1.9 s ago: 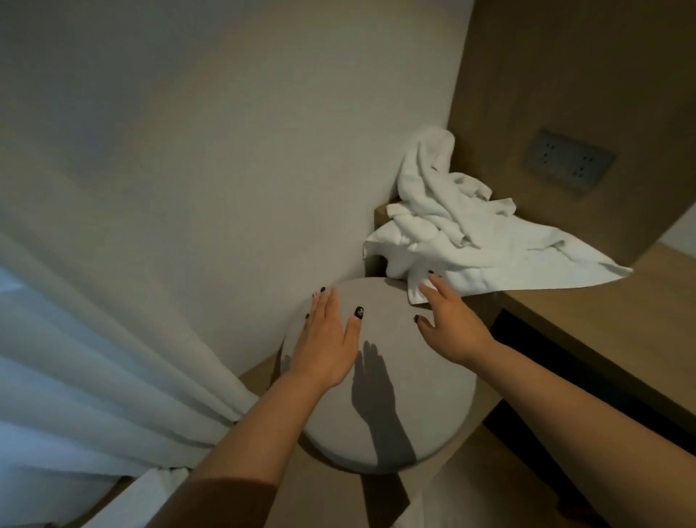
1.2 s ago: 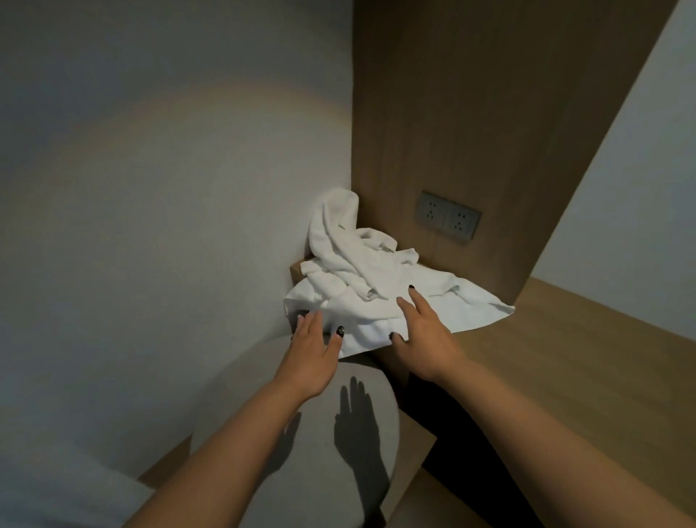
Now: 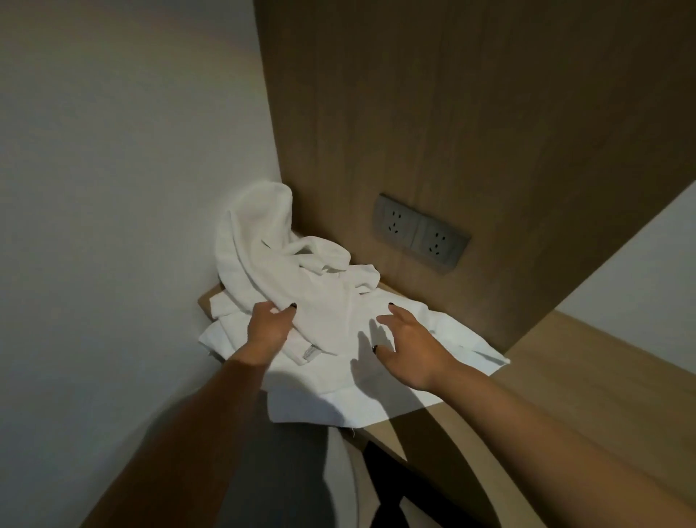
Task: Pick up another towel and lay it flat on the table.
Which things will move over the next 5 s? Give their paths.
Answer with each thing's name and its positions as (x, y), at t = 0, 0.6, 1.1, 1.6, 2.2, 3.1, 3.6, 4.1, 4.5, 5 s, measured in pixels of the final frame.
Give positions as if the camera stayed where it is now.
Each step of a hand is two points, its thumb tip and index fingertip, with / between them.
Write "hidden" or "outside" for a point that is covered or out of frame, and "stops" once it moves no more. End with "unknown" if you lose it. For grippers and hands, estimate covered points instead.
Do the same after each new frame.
white towel: (291, 278) (316, 267) (473, 319) outside outside (623, 474) (686, 461) outside outside outside
left hand: (295, 307)/(288, 318) (305, 211)/(306, 214) (594, 219)/(605, 220) outside outside outside outside outside outside outside
right hand: (373, 342)/(376, 311) (371, 315)/(377, 275) (509, 303)/(597, 222) outside outside outside outside outside outside unknown

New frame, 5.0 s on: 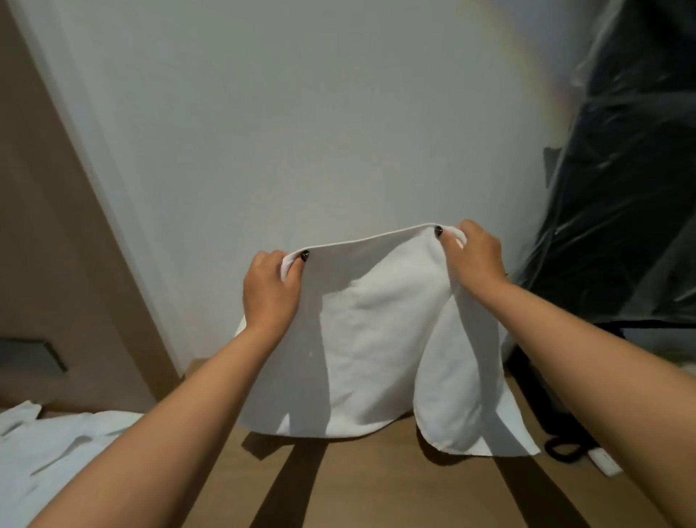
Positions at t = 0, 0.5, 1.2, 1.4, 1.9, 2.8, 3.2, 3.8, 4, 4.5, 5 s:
white towel: (381, 337) (410, 340) (338, 464) (338, 471) (338, 471) (374, 468) (381, 497) (383, 489) (383, 490) (376, 469) (356, 425)
left hand: (295, 256)/(290, 271) (286, 155)/(276, 194) (302, 383)/(295, 358) (319, 438)/(308, 415) (322, 446)/(313, 417) outside/(215, 521) outside outside outside outside (260, 515)/(236, 483)
right hand: (445, 228)/(458, 246) (436, 193)/(454, 202) (360, 387)/(346, 364) (342, 449)/(342, 421) (337, 451)/(337, 420) outside outside outside outside outside (270, 499)/(274, 468)

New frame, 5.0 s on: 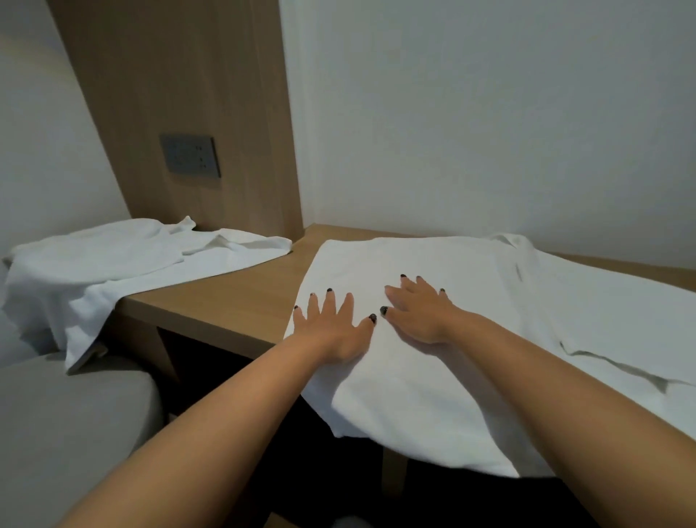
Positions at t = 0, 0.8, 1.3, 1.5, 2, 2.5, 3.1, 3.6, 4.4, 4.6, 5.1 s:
white towel: (484, 310) (484, 310) (484, 310) (500, 315) (487, 314) (430, 316) (436, 311) (439, 316) (450, 316) (450, 331) (449, 332)
left hand: (371, 314)/(347, 290) (373, 262)/(357, 248) (372, 275)/(352, 251) (413, 306)/(376, 272) (515, 358)/(464, 323) (432, 355)/(401, 313) (529, 348)/(511, 313) (561, 357)/(517, 315) (535, 338)/(546, 320) (637, 460)/(659, 392) (523, 370)/(519, 333)
right hand: (383, 307)/(388, 294) (394, 288)/(388, 272) (411, 285)/(406, 281) (459, 308)/(453, 302) (565, 344)/(607, 336) (614, 307)/(619, 330) outside (678, 347)/(670, 338) (648, 390)/(628, 362) outside/(672, 372) outside

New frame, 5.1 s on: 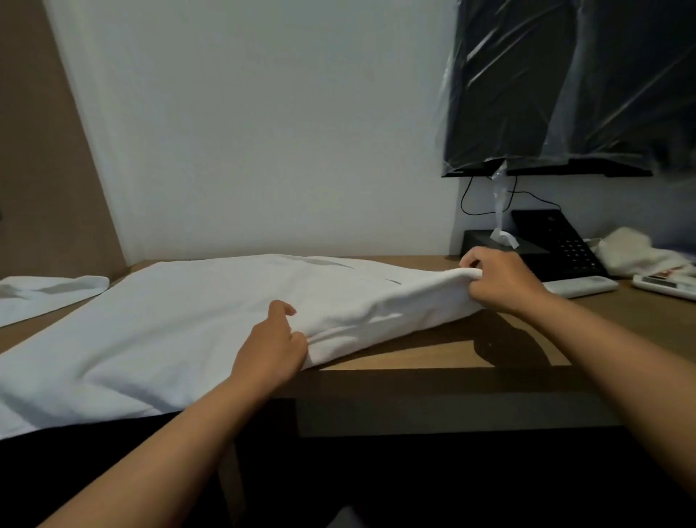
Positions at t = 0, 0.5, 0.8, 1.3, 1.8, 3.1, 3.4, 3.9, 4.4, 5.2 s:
white towel: (245, 321) (283, 324) (307, 321) (291, 333) (278, 333) (328, 323) (333, 318) (318, 319) (308, 321) (298, 331)
left hand: (294, 333)/(293, 308) (391, 345)/(395, 324) (391, 334)/(396, 330) (361, 329)/(368, 322) (355, 329)/(345, 305) (423, 300)/(427, 288) (405, 279)/(411, 284) (404, 310)/(397, 294) (374, 279)/(387, 281) (358, 284)/(367, 282)
right hand: (476, 287)/(461, 275) (436, 340)/(436, 323) (452, 323)/(483, 339) (437, 328)/(429, 332) (388, 302)/(390, 296) (449, 289)/(462, 286) (441, 282)/(430, 277) (424, 287)/(411, 293) (370, 285)/(368, 267) (404, 356)/(418, 322)

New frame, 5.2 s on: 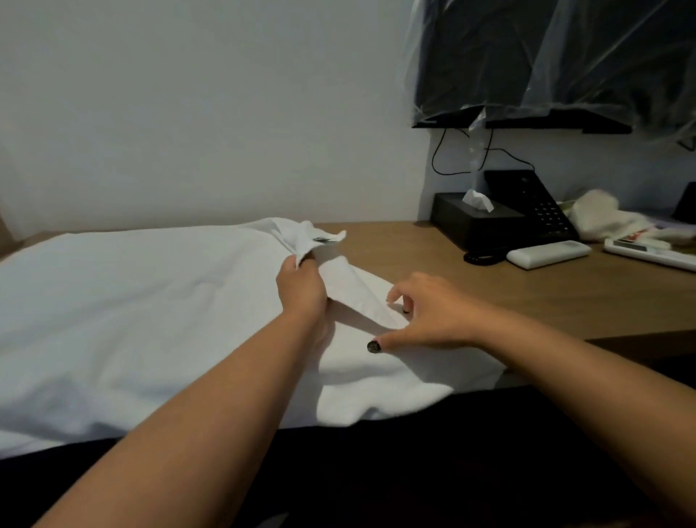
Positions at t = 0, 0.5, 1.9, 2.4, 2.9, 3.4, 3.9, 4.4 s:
white towel: (234, 321) (250, 317) (206, 327) (239, 317) (242, 312) (222, 316) (227, 290) (208, 270)
left hand: (312, 257)/(324, 255) (211, 219)/(220, 227) (136, 261)/(127, 281) (191, 277)/(181, 293) (208, 270)/(202, 271) (131, 243)/(142, 255) (140, 266)/(137, 278) (26, 235)/(41, 236)
right hand: (369, 344)/(385, 301) (410, 328)/(426, 307) (248, 323)/(294, 286) (320, 242)/(329, 233) (323, 157)/(327, 175) (286, 319)/(275, 296) (300, 276)/(291, 260) (333, 252)/(321, 244)

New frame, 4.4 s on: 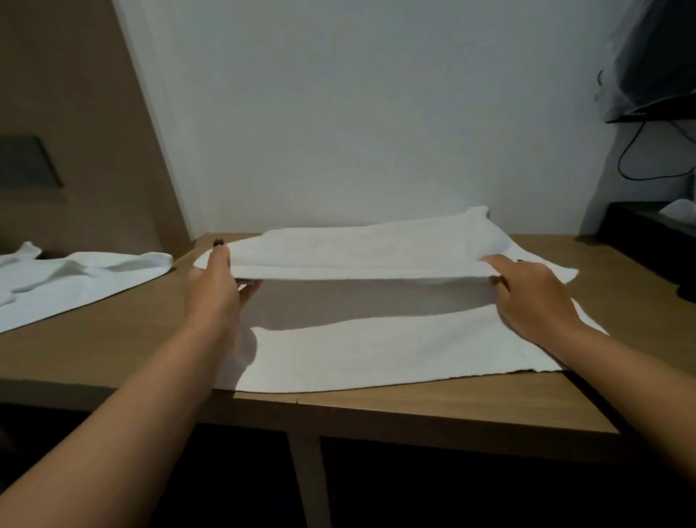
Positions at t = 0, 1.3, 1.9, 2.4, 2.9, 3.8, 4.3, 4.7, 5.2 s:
white towel: (375, 288) (435, 302) (430, 298) (422, 305) (425, 305) (429, 311) (435, 313) (447, 315) (403, 317)
left hand: (226, 245)/(235, 246) (306, 342)/(293, 359) (293, 380)/(293, 309) (296, 376)/(298, 338) (275, 389)/(279, 355) (293, 415)/(293, 373) (294, 402)/(303, 369) (270, 363)/(276, 335) (171, 325)/(168, 302)
right hand: (502, 275)/(485, 264) (505, 330)/(478, 314) (328, 382)/(330, 362) (296, 371)/(305, 372) (315, 381)/(311, 381) (310, 391)/(304, 389) (329, 403)/(320, 381) (373, 387)/(365, 377) (468, 358)/(476, 359)

